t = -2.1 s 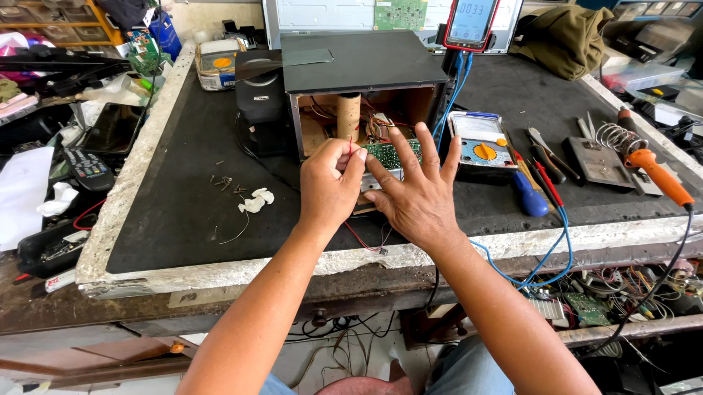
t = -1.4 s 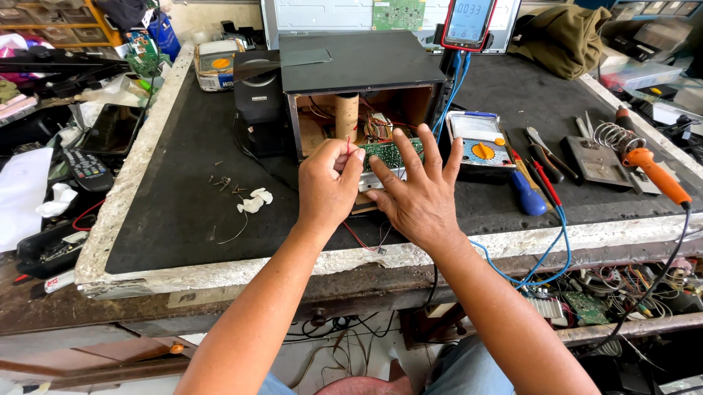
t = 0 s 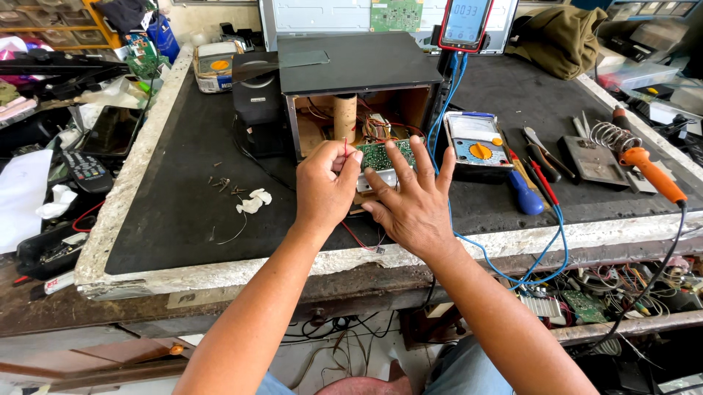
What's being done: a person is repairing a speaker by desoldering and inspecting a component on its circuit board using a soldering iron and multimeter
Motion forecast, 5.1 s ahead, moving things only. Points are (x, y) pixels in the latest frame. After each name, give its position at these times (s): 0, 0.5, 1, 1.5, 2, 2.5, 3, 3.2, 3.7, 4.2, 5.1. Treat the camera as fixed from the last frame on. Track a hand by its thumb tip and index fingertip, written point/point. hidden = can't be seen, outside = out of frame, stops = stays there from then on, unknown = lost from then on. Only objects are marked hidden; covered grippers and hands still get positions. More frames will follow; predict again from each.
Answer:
green circuit board: (383, 156) (385, 155) (385, 155) (387, 154) (388, 153) (392, 154) (397, 154) (400, 154) (394, 154) stops
left hand: (357, 153)/(357, 155) (359, 153)/(357, 156) (359, 154)/(357, 154) (354, 152)/(353, 138) (364, 157)/(366, 156) (369, 165)/(365, 171) (371, 158)/(371, 158) (370, 155)/(371, 153) (368, 155)/(368, 150) (367, 156)/(366, 155) (370, 168)/(369, 173)
right hand: (359, 203)/(366, 171) (360, 194)/(367, 163) (361, 194)/(368, 163) (372, 194)/(380, 167) (366, 191)/(374, 162) (391, 197)/(403, 167) (447, 204)/(463, 179) (416, 205)/(428, 178) (369, 191)/(376, 161) (371, 193)/(378, 161) (490, 198)/(510, 172)

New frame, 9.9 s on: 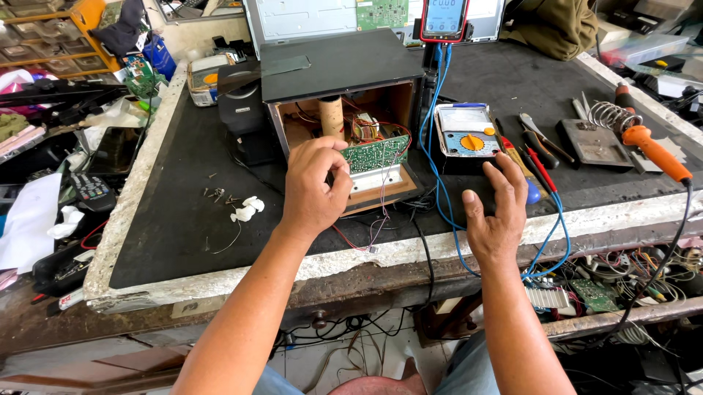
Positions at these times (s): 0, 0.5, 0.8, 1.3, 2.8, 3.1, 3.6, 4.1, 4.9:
right hand: (466, 191)/(486, 163) (358, 197)/(364, 164) (349, 194)/(350, 155) (352, 192)/(357, 159) (346, 211)/(354, 178) (348, 208)/(354, 174) (348, 205)/(355, 173) (348, 208)/(354, 173) (365, 200)/(364, 167)

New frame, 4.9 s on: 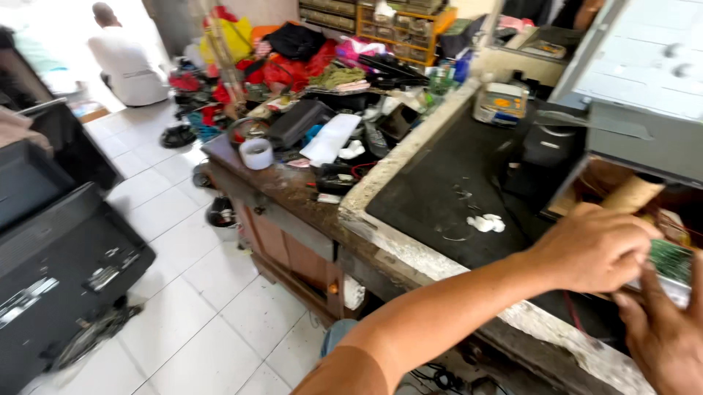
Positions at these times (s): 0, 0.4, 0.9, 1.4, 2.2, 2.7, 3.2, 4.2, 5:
green circuit board: (670, 261) (691, 264) (702, 269) (699, 267) (696, 266) (695, 267) (693, 265) (702, 268) outside
thin red wire: (572, 309) (590, 312) (592, 315) (594, 312) (594, 309) (586, 313) (586, 309) (591, 310) (592, 311)
left hand: (635, 255)/(630, 258) (647, 260)/(637, 261) (650, 266)/(640, 267) (647, 261)/(643, 263) (651, 258)/(642, 262) (655, 260)/(646, 261) (643, 259)/(638, 261) (646, 255)/(640, 261) (641, 256)/(634, 262)
right hand: (623, 297)/(649, 266) (632, 292)/(659, 269) outside (635, 294)/(664, 271) (630, 292)/(661, 270) (630, 291)/(656, 269) (627, 290)/(657, 269) (641, 291)/(677, 269) outside

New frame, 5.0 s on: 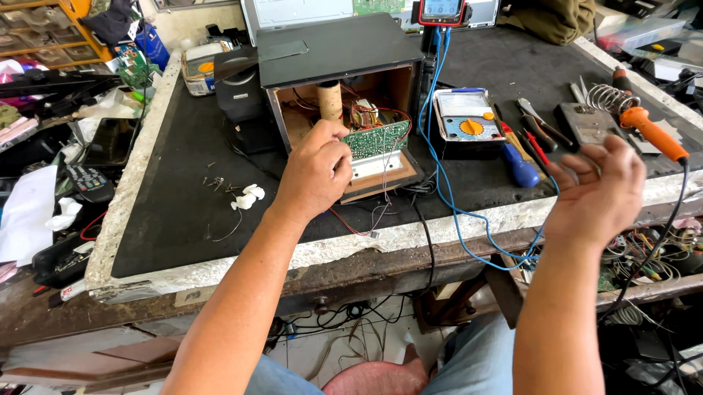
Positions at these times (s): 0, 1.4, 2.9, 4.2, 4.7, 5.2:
orange-handled soldering iron: (644, 126) (684, 153) (403, 134) (437, 142) (470, 154) (458, 157)
left hand: (341, 155)/(339, 163) (343, 151)/(342, 163) (358, 159)/(353, 161) (358, 152)/(350, 156) (352, 146)/(350, 154) (351, 147)/(352, 154)
right hand: (618, 149)/(612, 141) (702, 182)/(681, 156) (370, 167)/(387, 140) (436, 178)/(444, 137) (486, 145)/(481, 146) (471, 149)/(466, 151)

